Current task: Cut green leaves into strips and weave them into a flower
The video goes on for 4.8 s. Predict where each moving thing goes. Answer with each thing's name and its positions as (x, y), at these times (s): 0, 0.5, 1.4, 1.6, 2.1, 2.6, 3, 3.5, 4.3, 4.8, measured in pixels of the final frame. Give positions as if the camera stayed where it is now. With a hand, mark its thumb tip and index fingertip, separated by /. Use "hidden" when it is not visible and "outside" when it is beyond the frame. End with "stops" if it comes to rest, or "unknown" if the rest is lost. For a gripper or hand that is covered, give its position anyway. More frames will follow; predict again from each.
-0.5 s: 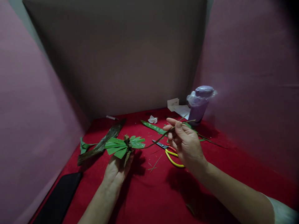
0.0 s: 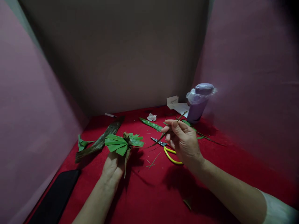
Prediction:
green woven leaf flower: (125, 142) (131, 144) (123, 154) stops
thin dark leaf strip: (165, 134) (162, 138) (155, 147) (154, 147) (153, 154) (149, 158) (148, 156) (142, 157) (145, 158) (144, 191)
left hand: (123, 145)/(123, 135) (129, 146)/(129, 142) (109, 142)/(105, 135) (128, 149)/(127, 141) (153, 157)/(153, 158) (150, 162)/(150, 161) (147, 157)/(145, 161) (143, 157)/(143, 159) (142, 181)/(142, 177) (143, 179)/(143, 174)
right hand: (172, 122)/(167, 122) (170, 124)/(164, 129) (155, 138)/(151, 145) (153, 141)/(149, 147) (152, 147)/(149, 147) (152, 146)/(155, 151) (157, 136)/(161, 142) (169, 148)/(166, 148) (147, 162)/(149, 151) (160, 187)/(151, 184)

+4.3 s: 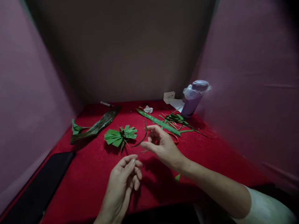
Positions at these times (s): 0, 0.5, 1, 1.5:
thin dark leaf strip: (142, 141) (139, 169) (139, 172) (139, 175)
scissors with yellow and red handles: (172, 137) (172, 137) (160, 128) (153, 125)
right hand: (143, 144)/(145, 135) (154, 165)/(146, 163) (169, 134)/(166, 133) (158, 127)/(157, 125)

